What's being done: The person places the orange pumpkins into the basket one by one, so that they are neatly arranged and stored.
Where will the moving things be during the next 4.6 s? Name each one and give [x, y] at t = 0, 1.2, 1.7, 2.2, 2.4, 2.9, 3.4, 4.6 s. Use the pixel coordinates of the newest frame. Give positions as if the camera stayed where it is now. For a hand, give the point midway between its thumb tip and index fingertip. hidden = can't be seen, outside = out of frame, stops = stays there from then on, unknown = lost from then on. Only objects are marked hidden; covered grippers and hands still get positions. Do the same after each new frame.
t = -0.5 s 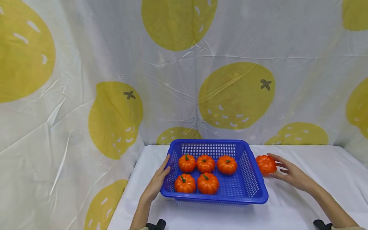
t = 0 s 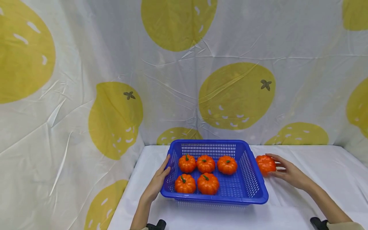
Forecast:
small orange pumpkin: [265, 165] [275, 174] [277, 174] [273, 174] [273, 175] [273, 176] [276, 178] [255, 158]
right hand: [272, 165] [283, 175] [282, 174] [278, 173] [279, 174] [278, 174] [281, 178] [263, 157]

